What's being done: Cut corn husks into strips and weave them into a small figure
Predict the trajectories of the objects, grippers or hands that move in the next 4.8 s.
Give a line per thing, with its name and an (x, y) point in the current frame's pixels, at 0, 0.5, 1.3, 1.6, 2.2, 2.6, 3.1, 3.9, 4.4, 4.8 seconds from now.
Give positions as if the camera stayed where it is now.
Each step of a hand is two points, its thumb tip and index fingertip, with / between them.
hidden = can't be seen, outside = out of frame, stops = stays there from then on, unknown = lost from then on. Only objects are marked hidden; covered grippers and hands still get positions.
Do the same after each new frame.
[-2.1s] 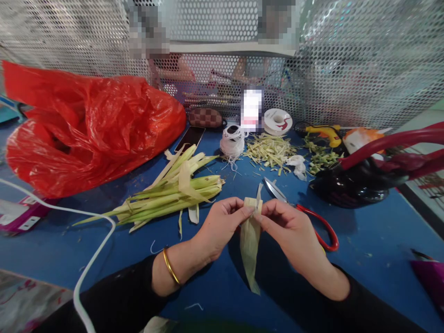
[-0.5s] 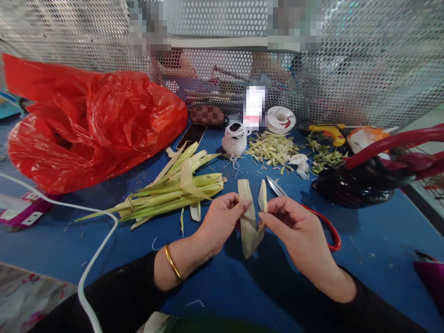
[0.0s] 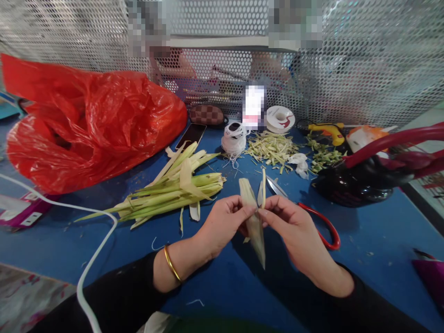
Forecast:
wide pale corn husk: (253, 222) (244, 206) (239, 202) (250, 212) (257, 249) (256, 252) (258, 258) (260, 246) (260, 235) (250, 229)
narrow pointed corn husk strip: hidden (285, 193) (303, 200) (271, 239) stops
left hand: (260, 203)/(253, 212) (252, 197)/(247, 205) (244, 192)/(239, 199) (258, 206)/(250, 214) (260, 205)/(255, 214) (260, 210)/(256, 219) (259, 213)/(257, 220) (259, 206)/(254, 217) (259, 206)/(253, 215) (253, 199)/(247, 209)
right hand: (258, 209)/(263, 214) (274, 205)/(277, 210) (296, 195)/(298, 197) (269, 197)/(269, 196) (252, 218)/(260, 218) (254, 214)/(260, 218) (256, 216)/(262, 220) (257, 215)/(261, 219) (256, 212)/(261, 217) (253, 220)/(256, 219)

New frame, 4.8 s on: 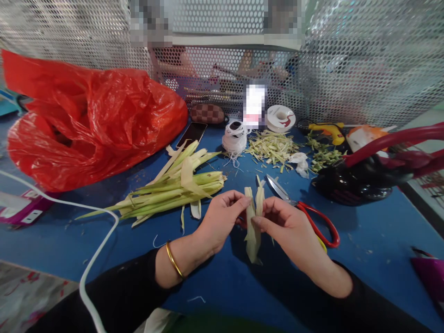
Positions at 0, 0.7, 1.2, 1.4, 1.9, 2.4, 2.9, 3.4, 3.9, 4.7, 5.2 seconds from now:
wide pale corn husk: (251, 227) (253, 222) (251, 216) (249, 214) (250, 210) (245, 205) (239, 198) (252, 210) (267, 235) (263, 266) (267, 268)
flat corn husk strip: hidden hidden hidden hidden hidden (276, 198) (320, 228) (265, 189) stops
left hand: (255, 197)/(248, 207) (257, 200)/(248, 211) (255, 200)/(247, 210) (254, 197)/(247, 208) (257, 200)/(249, 211) (248, 192)/(242, 202) (241, 186)/(236, 196) (262, 204)/(251, 212) (261, 200)/(264, 196) (264, 211)/(261, 214) (261, 212)/(263, 219)
right hand: (254, 217)/(258, 217) (256, 215)/(261, 223) (259, 214)/(263, 222) (254, 218)/(258, 221) (259, 212)/(264, 219) (260, 211)/(261, 216) (314, 254)/(308, 255) (269, 200)/(273, 188) (260, 215)/(260, 220) (265, 205)/(266, 207) (261, 208)/(265, 214)

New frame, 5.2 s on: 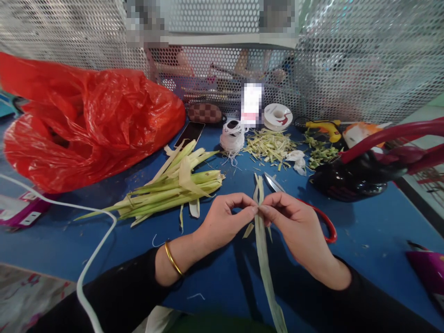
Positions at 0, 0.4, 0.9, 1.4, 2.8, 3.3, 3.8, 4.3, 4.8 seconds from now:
wide pale corn husk: (264, 264) (257, 264) (260, 252) (259, 229) (248, 209) (250, 219) (255, 220) (263, 217) (245, 212)
thin corn husk sliver: hidden hidden (264, 217) hidden hidden (303, 107) hidden hidden hidden
left hand: (258, 209)/(260, 216) (258, 210)/(259, 218) (249, 193)/(249, 201) (229, 175)/(230, 180) (220, 170)/(220, 174) (227, 174)/(226, 181) (228, 181)/(230, 188) (255, 202)/(259, 189) (250, 196)/(251, 201)
right hand: (258, 205)/(262, 211) (258, 208)/(263, 219) (276, 213)/(274, 221) (299, 224)/(298, 233) unknown

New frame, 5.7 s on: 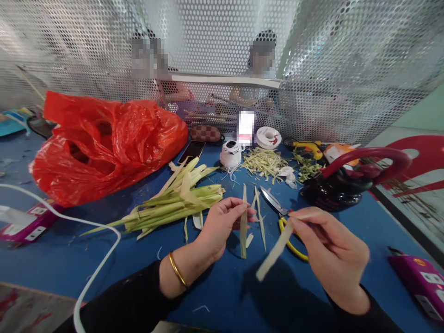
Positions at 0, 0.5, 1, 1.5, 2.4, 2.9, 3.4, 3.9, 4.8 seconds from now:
wide pale corn husk: (243, 223) (254, 233) (254, 237) (271, 236) (239, 199) (239, 198) (231, 205) (233, 207) (250, 231)
narrow pointed corn husk strip: (261, 220) (261, 220) (261, 220) (261, 220) (261, 220) (261, 220) (261, 220) (259, 210) (259, 231)
flat corn husk strip: (275, 251) (266, 235) (272, 256) (277, 246) hidden hidden hidden hidden hidden
left hand: (249, 204)/(247, 207) (265, 218)/(262, 220) (269, 218)/(272, 228) (283, 250)/(286, 256) (247, 203)/(254, 204) (245, 204)/(252, 206) (236, 203)/(243, 203) (238, 204)/(245, 205) (265, 226)/(266, 235)
right hand: (293, 220)/(291, 221) (265, 220)/(268, 227) (267, 220)/(267, 222) (281, 206)/(282, 206) (251, 227)/(256, 239) (247, 228)/(245, 239) (264, 219)/(260, 224) (268, 225)/(268, 231) (275, 230)/(282, 241)

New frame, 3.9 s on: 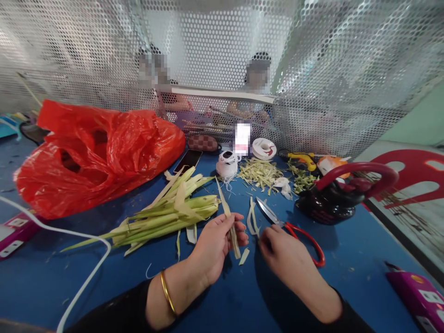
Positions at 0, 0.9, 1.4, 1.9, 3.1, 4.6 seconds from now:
wide pale corn husk: (229, 220) (246, 246) (248, 250) (249, 245) (231, 223) (248, 227)
narrow pointed corn husk strip: (255, 223) (255, 247) (253, 253) (258, 241) (240, 206) hidden
curved corn husk strip: (249, 220) (249, 220) hidden hidden (261, 259) (264, 227)
left hand: (234, 216)/(241, 218) (261, 241)/(263, 251) (261, 239)/(265, 254) (259, 238)/(264, 249) (238, 216)/(245, 225) (257, 231)/(257, 248)
right hand: (265, 239)/(265, 245) (272, 245)/(279, 258) (277, 232)/(275, 238) (277, 229)/(273, 223) (267, 252)/(273, 263) (283, 223)/(280, 222)

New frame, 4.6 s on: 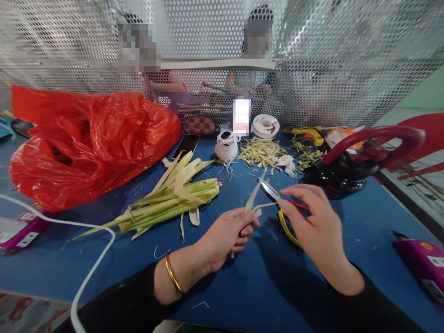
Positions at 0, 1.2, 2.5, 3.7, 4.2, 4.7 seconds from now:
wide pale corn husk: (248, 207) (256, 212) (269, 214) (279, 239) (266, 232) (270, 240)
left hand: (258, 210)/(257, 227) (260, 207)/(254, 227) (264, 219)/(262, 239) (296, 217)/(293, 230) (279, 211)/(275, 224) (285, 221)/(284, 232)
right hand: (284, 201)/(282, 200) (266, 210)/(267, 216) (267, 209)/(268, 213) (289, 212)/(295, 222) (292, 199)/(284, 193) (280, 210)/(283, 221)

